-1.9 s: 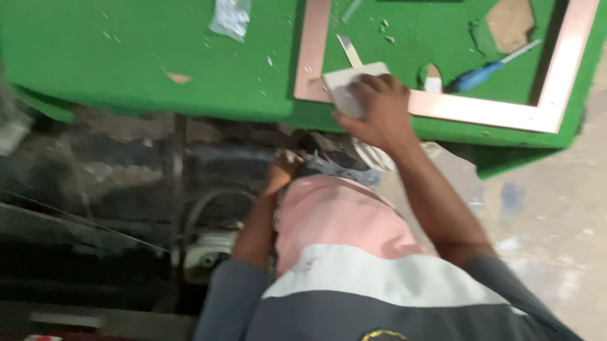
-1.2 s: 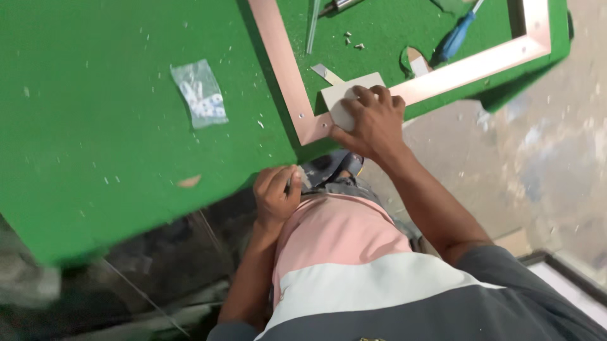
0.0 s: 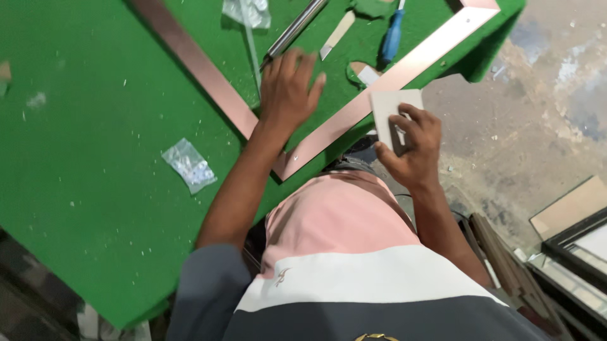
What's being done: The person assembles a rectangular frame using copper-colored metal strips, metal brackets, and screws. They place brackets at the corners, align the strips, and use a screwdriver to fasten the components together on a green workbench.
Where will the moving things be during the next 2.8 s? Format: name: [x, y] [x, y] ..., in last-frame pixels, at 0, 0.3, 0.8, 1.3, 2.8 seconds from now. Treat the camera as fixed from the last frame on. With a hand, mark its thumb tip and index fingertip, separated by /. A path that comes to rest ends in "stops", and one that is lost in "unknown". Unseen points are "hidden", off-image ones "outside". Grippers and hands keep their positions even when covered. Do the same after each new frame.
white square plate with round hole: [397, 121] [314, 116] [295, 103] [287, 105] [292, 120]
left hand: [321, 81]/[312, 56] [305, 177]/[270, 134] [308, 173]/[277, 140] [308, 172]/[292, 149] [292, 165]/[259, 143]
right hand: [377, 147]/[390, 121] [308, 149]/[310, 121] [286, 134]/[285, 107] [289, 124]/[274, 81] [300, 123]/[293, 102]

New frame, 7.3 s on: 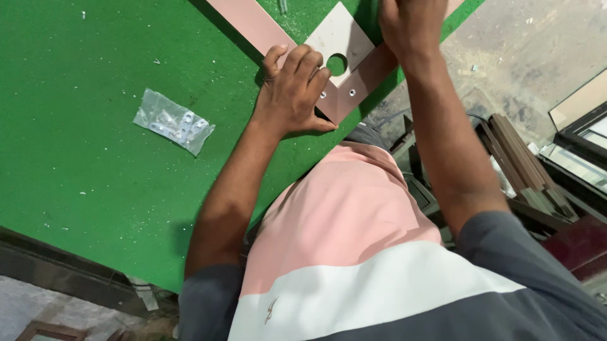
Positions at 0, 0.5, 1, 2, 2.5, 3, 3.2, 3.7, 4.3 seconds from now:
silver cylindrical screwdriver: hidden hidden hidden hidden hidden [445, 28] [439, 75] [421, 89] [410, 94]
small silver screw: hidden hidden [363, 37] [359, 73] [352, 90] stops

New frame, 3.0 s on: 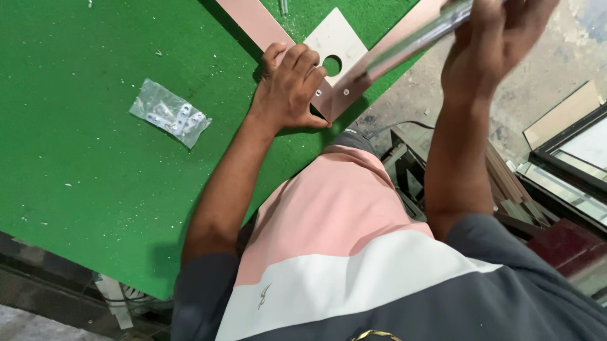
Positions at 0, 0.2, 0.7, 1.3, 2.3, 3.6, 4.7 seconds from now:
silver cylindrical screwdriver: [432, 33] [427, 74] [411, 86] [401, 89] [396, 84] [382, 102] [377, 95]
right hand: [499, 13]/outside [458, 67]/[494, 33] [433, 89]/[472, 60] [416, 91]/[449, 70] [412, 79]/[440, 57] [394, 103]/[396, 82] [370, 72]/[382, 77]

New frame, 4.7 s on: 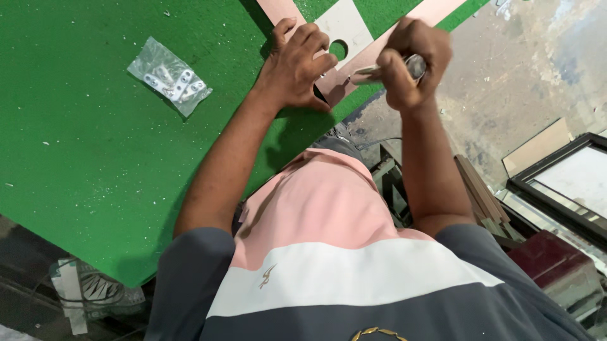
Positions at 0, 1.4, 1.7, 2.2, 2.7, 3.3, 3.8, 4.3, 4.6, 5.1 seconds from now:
silver cylindrical screwdriver: [383, 73] [389, 66] [384, 68] [382, 68] [391, 72] [388, 70] [392, 65] [391, 70] [388, 68] [385, 67]
right hand: [379, 48]/[388, 56] [410, 53]/[421, 45] [392, 44]/[390, 51] [389, 66]/[399, 50] [414, 48]/[415, 37] [393, 45]/[399, 50] [417, 67]/[392, 62] [419, 57]/[400, 39] [408, 57]/[395, 59] [395, 44]/[392, 51]

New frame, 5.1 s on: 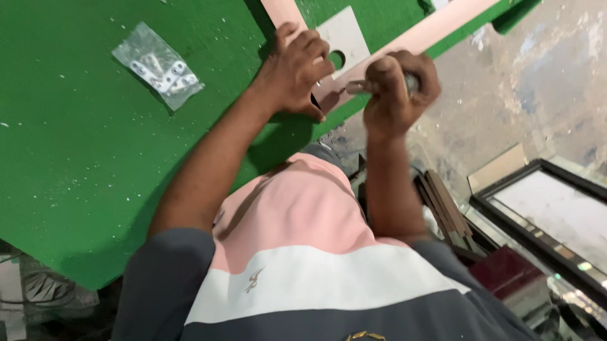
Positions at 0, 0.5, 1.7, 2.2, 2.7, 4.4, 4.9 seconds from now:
silver cylindrical screwdriver: [379, 86] [380, 83] [387, 87] [382, 88] [382, 88] hidden [399, 0]
right hand: [391, 66]/[387, 72] [394, 74]/[386, 81] [414, 80]/[399, 71] [402, 71]/[396, 74] [401, 71]/[388, 77] unknown

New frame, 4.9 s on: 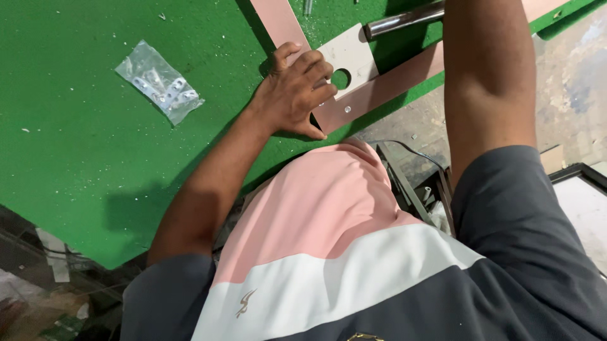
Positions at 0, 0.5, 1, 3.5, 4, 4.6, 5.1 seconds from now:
yellow-handled screwdriver: hidden [512, 28] [378, 126] hidden hidden hidden hidden
small silver screw: hidden hidden hidden hidden hidden [368, 32] [322, 102]
left hand: [321, 136]/[330, 92] [322, 137]/[330, 91] [323, 137]/[330, 84] [325, 136]/[331, 82] [324, 136]/[329, 81] [322, 136]/[329, 83] [325, 121]/[327, 84]

